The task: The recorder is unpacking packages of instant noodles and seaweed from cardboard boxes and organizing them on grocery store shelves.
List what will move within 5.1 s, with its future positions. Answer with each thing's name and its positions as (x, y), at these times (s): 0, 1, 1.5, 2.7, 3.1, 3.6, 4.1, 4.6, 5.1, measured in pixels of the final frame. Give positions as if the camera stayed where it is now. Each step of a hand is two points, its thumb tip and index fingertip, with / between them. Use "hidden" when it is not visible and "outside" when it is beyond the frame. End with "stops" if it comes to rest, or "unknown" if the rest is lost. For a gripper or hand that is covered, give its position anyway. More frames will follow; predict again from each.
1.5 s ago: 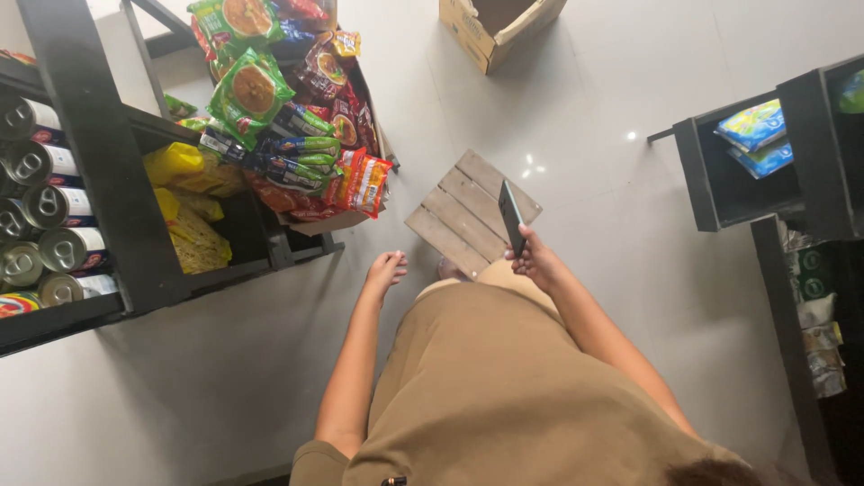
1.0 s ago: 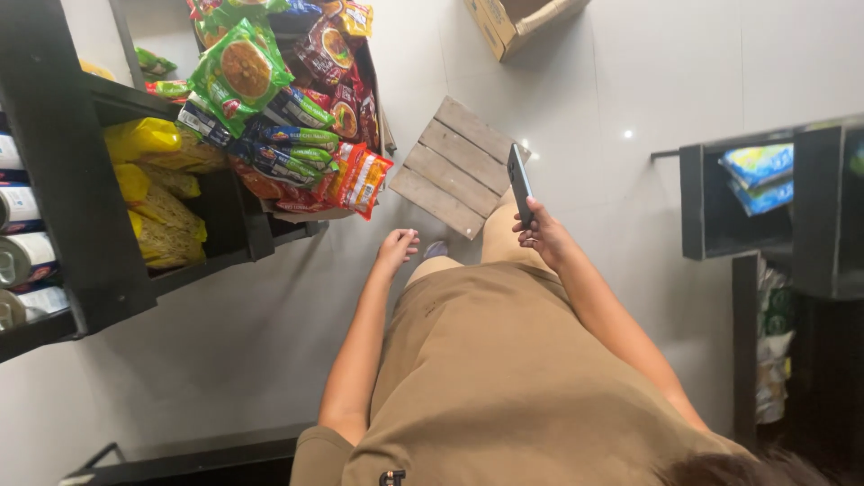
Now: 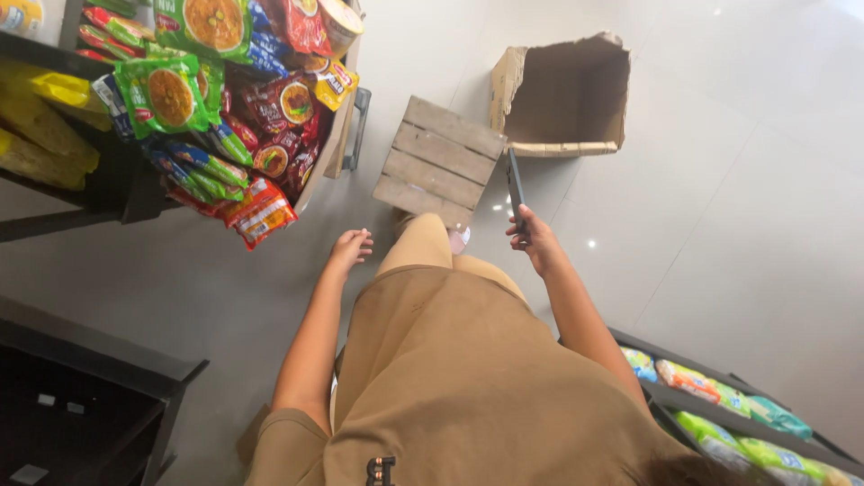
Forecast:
black smartphone: (516, 192) outside outside outside outside outside outside outside outside
left hand: (365, 230)/(369, 235) (391, 20)/(391, 31) outside outside outside outside outside outside outside
right hand: (524, 206)/(513, 220) outside outside outside outside outside outside outside outside

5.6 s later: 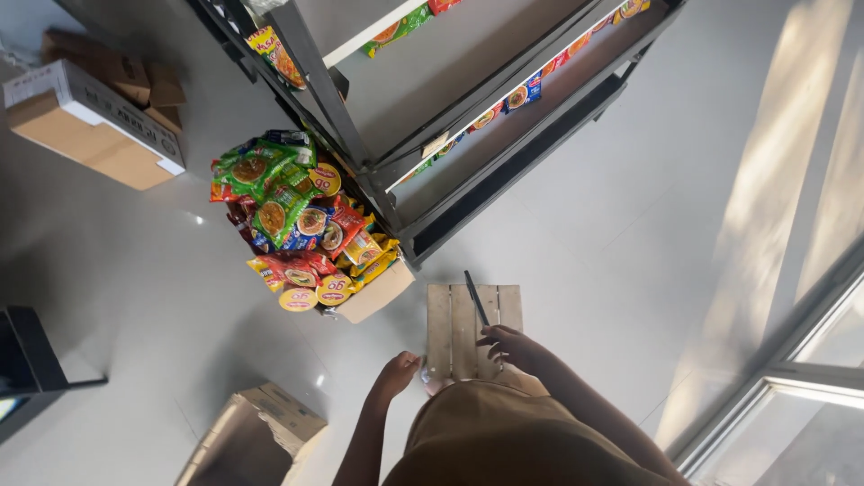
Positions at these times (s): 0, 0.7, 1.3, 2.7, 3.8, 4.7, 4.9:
black smartphone: (477, 301) (458, 262) (520, 190) outside outside hidden hidden
left hand: (421, 358)/(416, 361) (453, 280)/(454, 273) (513, 208)/(508, 202) outside outside (431, 420)/(428, 421) (400, 455)/(392, 460)
right hand: (486, 327)/(480, 333) (479, 291)/(475, 279) (542, 235)/(539, 188) outside outside (480, 313)/(471, 302) (444, 346)/(438, 335)

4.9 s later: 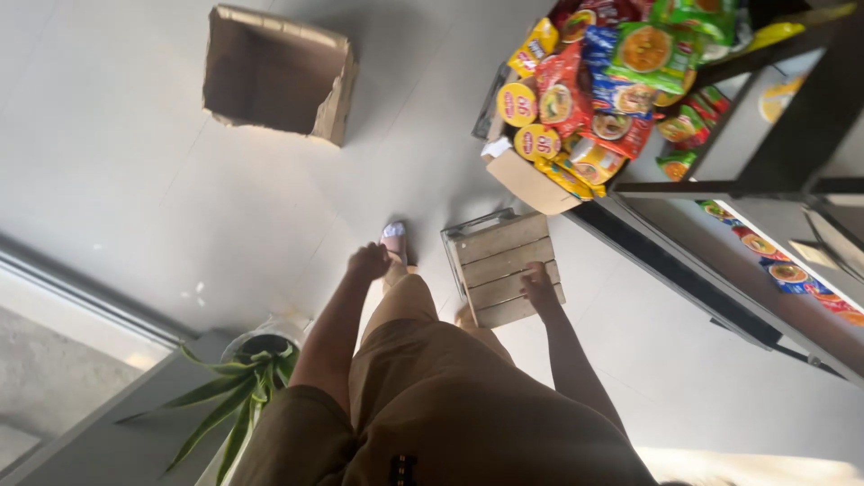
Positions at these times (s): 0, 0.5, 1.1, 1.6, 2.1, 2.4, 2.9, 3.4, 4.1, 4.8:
Nature's Spring cardboard box: (278, 74) (278, 74) (278, 74) (278, 74) (284, 69) (276, 107) (295, 92) (390, 192) (477, 260) (519, 273)
left hand: (393, 261)/(382, 252) (357, 253)/(349, 252) (335, 219)/(329, 210) (253, 156)/(255, 147) (270, 117)/(273, 112) (245, 91)/(255, 81) (241, 105)/(266, 108) (358, 167)/(394, 186) (475, 238)/(479, 217) (472, 237)/(465, 203)
right hand: (523, 276)/(528, 265) (491, 281)/(493, 278) (449, 245)/(451, 247) (357, 200)/(357, 200) (339, 180)/(341, 177) (341, 157)/(341, 150) (407, 207)/(436, 183) (473, 307)/(496, 280) (534, 335)/(510, 355) (575, 341)/(593, 349)

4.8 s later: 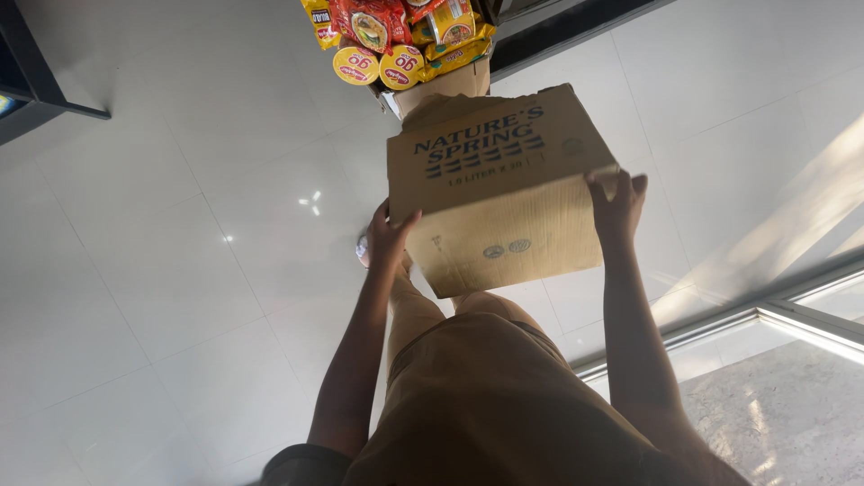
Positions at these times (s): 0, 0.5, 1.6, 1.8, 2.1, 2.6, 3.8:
Nature's Spring cardboard box: (497, 186) (488, 208) (491, 188) (495, 180) (496, 180) (493, 177) (482, 175)
left hand: (421, 214)/(395, 197) (432, 243)/(403, 221) (408, 198)/(395, 185) (426, 189)/(408, 169) (431, 207)/(420, 201) (415, 183)/(410, 189) (438, 186)/(419, 181)
right hand: (586, 184)/(609, 173) (518, 244)/(522, 224) (570, 173)/(582, 143) (522, 178)/(520, 157) (515, 205)/(511, 179) (563, 172)/(581, 146) (547, 173)/(565, 172)

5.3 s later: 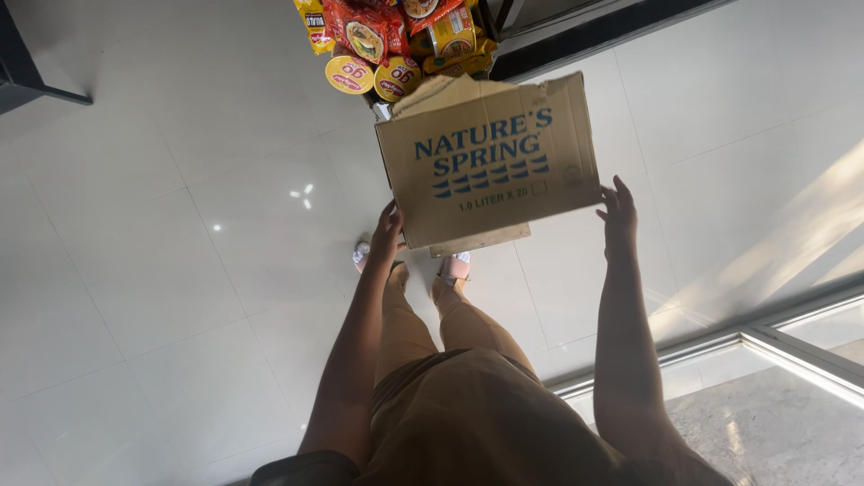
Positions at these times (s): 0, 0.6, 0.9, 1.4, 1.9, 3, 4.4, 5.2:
Nature's Spring cardboard box: (487, 158) (490, 185) (505, 235) (497, 203) (505, 198) (513, 205) stops
green instant noodle packet: hidden hidden hidden outside outside outside (457, 181) (459, 223)
green instant noodle packet: hidden hidden hidden hidden hidden outside (431, 27) (428, 186)
left hand: (398, 212)/(395, 201) (410, 294)/(406, 269) (425, 273)/(429, 275) (432, 261)/(418, 246) (392, 269)/(392, 256) (305, 49)/(305, 45) (415, 12)/(416, 10) (423, 185)/(423, 170)
right hand: (611, 192)/(614, 176) (578, 258)/(594, 239) (599, 282)/(575, 273) (540, 251)/(564, 248) (483, 266)/(505, 245) (395, 57)/(394, 50) (457, 192)/(459, 203) (465, 236)/(474, 231)

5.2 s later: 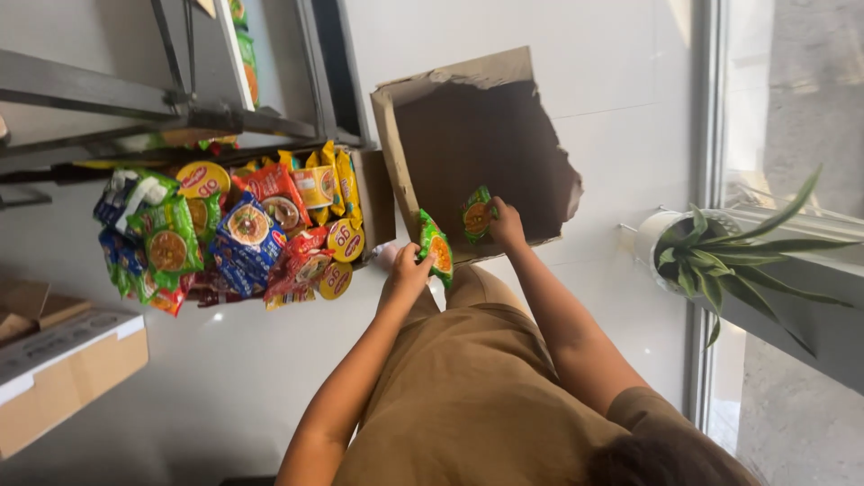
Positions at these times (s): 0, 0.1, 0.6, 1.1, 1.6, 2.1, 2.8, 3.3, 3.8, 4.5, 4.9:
green instant noodle packet: (477, 216) (472, 216) (450, 200) stops
green instant noodle packet: (435, 247) (442, 252) (448, 226) (478, 210) (422, 238) stops
green instant noodle packet: (167, 242) (167, 242) (167, 242) (167, 242) (167, 242) (163, 243) (200, 251) (308, 248) (464, 228) (465, 211) (465, 211)
green instant noodle packet: (201, 216) (201, 216) (201, 216) (201, 216) (201, 216) (201, 216) (156, 237) (117, 267) (355, 304) (434, 250) (461, 232)
left hand: (432, 254)/(418, 248) (437, 258)/(423, 254) (446, 242)/(432, 236) (420, 273)/(418, 265) (253, 315)/(247, 305) (153, 272)/(167, 270) (149, 281)/(136, 264) (101, 296)/(93, 306) (330, 310)/(334, 304) (432, 288)/(435, 276) (417, 294)/(415, 281)
right hand: (491, 214)/(489, 205) (487, 218)/(483, 206) (468, 217)/(462, 220) (489, 214)/(494, 195) (305, 248)/(298, 243) (149, 300)/(144, 295) (189, 263)/(202, 236) (307, 251)/(311, 233) (467, 234)/(486, 223) (450, 246)/(455, 235) (466, 233)/(475, 217)

